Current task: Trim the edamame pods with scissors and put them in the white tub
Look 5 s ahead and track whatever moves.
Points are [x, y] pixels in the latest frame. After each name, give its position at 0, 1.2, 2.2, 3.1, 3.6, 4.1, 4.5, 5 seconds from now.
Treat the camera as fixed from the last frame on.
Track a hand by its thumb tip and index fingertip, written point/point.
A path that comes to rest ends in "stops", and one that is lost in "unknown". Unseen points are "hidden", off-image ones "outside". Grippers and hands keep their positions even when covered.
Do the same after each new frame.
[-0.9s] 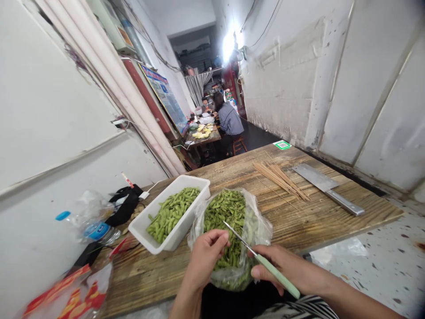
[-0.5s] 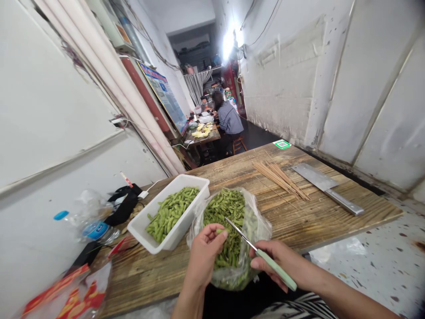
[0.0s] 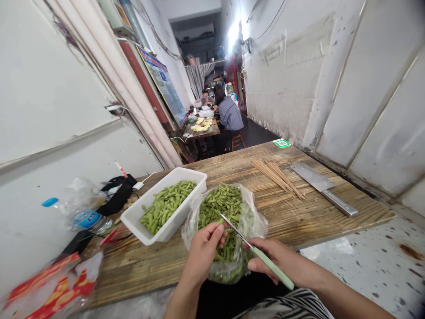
green edamame pod: hidden hidden hidden [213, 221] [222, 230] [223, 226] [222, 232] [215, 227]
left hand: [225, 226]/[230, 231] [220, 230]/[226, 239] unknown
right hand: [246, 266]/[252, 264] [244, 269]/[247, 268] [247, 260]/[247, 256] [248, 257]/[247, 256] [243, 264]/[249, 261] [244, 267]/[246, 253] [244, 264]/[250, 259] [243, 264]/[245, 260]

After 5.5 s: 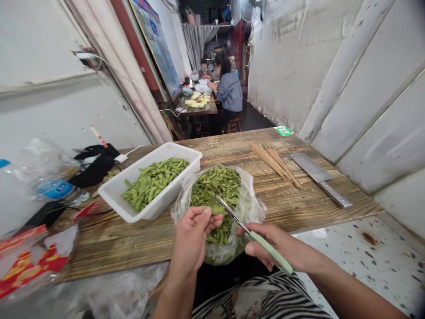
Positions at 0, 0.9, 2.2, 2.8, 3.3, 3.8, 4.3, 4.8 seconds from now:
green-handled scissors: [252, 234] [251, 225] [258, 234] [252, 236] [251, 233] [254, 238] [249, 242] [254, 226]
green edamame pod: [216, 211] [189, 201] hidden hidden hidden hidden hidden hidden
left hand: [214, 209]/[206, 211] [183, 200]/[176, 202] [212, 210]/[207, 212] [215, 212]/[213, 215] [212, 206]/[209, 205] [213, 211]/[212, 206] [223, 219]/[221, 229] [158, 192]/[153, 178]
right hand: [242, 249]/[239, 243] [243, 237]/[241, 237] [253, 245]/[249, 246] [243, 250]/[241, 246] [242, 244]/[242, 242] [244, 256]/[245, 248] [241, 262]/[241, 249] [244, 237]/[243, 233]

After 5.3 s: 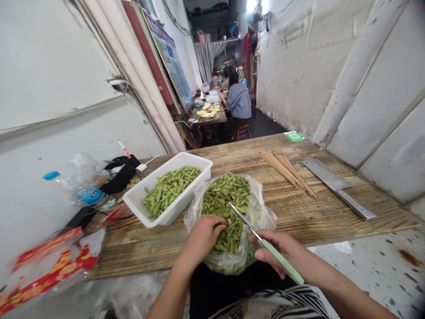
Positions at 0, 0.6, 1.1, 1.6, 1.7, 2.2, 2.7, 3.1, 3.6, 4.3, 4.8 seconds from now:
green-handled scissors: [263, 242] [269, 243] [263, 249] [262, 251] [265, 251] [263, 244] [265, 250] [263, 244] [262, 253] [266, 240] [266, 245]
green edamame pod: hidden [220, 222] [224, 216] [226, 222] [229, 221] [228, 218] [220, 218] [218, 215] [225, 229] hidden hidden
left hand: [224, 225]/[230, 226] [224, 219]/[223, 220] [228, 220]/[229, 226] [231, 224]/[231, 229] [232, 225]/[231, 228] [230, 220]/[228, 224] [226, 216]/[224, 214] [222, 215]/[220, 211] [231, 227]/[229, 231] [207, 215]/[207, 216] [230, 229]/[232, 230]
right hand: [254, 253]/[252, 248] [260, 254]/[257, 251] [252, 267]/[253, 255] [253, 271]/[249, 259] [256, 266]/[248, 260] [253, 257]/[251, 255] [255, 264]/[251, 258] [253, 261]/[253, 253] [254, 275]/[255, 258] [256, 252]/[256, 246] [256, 258]/[256, 252]

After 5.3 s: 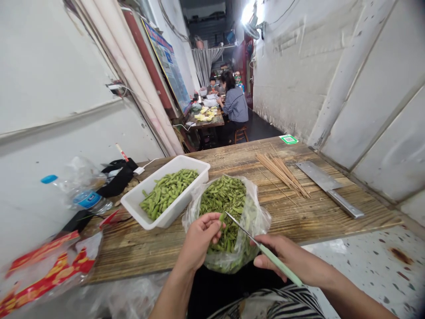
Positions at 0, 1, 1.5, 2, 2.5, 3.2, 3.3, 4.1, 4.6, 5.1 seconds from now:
green edamame pod: [222, 218] [218, 221] [225, 227] hidden hidden hidden hidden hidden hidden hidden
left hand: [225, 221]/[222, 217] [223, 220]/[219, 218] [229, 223]/[224, 226] [183, 205]/[182, 199] [225, 230]/[227, 231] [225, 219]/[222, 216] [228, 221]/[225, 219] [224, 219]/[220, 219] [224, 221]/[219, 225] [171, 198]/[163, 191]
right hand: [252, 262]/[259, 261] [250, 254]/[248, 253] [245, 256]/[246, 257] [252, 247]/[249, 246] [252, 253]/[250, 252] [253, 264]/[256, 261] [252, 265]/[255, 261] [251, 259]/[252, 255] [247, 262]/[252, 260] [251, 254]/[251, 249]

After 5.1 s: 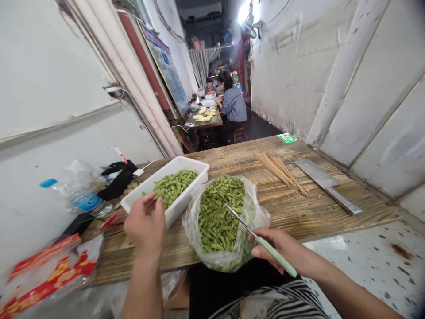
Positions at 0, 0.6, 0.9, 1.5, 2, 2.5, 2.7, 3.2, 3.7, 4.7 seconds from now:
green edamame pod: hidden hidden [218, 224] [223, 219] [217, 215] [222, 224] [217, 220] [224, 221] [221, 219] hidden
left hand: [171, 199]/[163, 193] [222, 232]/[228, 231] [221, 226]/[226, 221] [222, 221]/[226, 217] [222, 216]/[219, 214] [229, 221]/[227, 221] [226, 218]/[222, 219] [227, 220]/[224, 223] [220, 218]/[217, 221] [220, 219]/[219, 219]
right hand: [250, 252]/[250, 248] [249, 255]/[253, 254] [251, 257]/[257, 256] [251, 258]/[256, 255] [248, 253]/[250, 251] [249, 255]/[250, 252] [251, 255]/[254, 253] [248, 260]/[247, 257] [247, 257]/[248, 256] [251, 256]/[253, 258]

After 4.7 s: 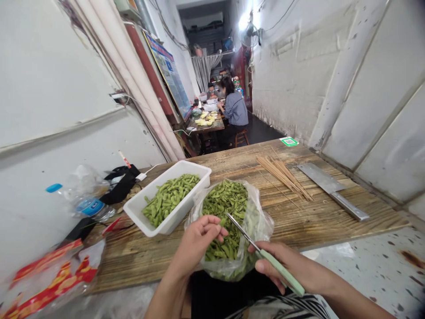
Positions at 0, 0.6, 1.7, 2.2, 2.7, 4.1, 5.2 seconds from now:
green edamame pod: [221, 224] [226, 232] [227, 227] hidden hidden hidden hidden
left hand: [222, 225]/[222, 224] [229, 230]/[228, 230] [231, 228]/[227, 232] [185, 211]/[186, 204] [221, 229]/[226, 232] [221, 221]/[218, 219] [184, 205]/[182, 200]
right hand: [254, 264]/[257, 266] [251, 268]/[256, 269] [251, 265]/[249, 263] [251, 254]/[254, 254] [253, 257]/[253, 255] [254, 258]/[252, 260] [253, 251]/[252, 252]

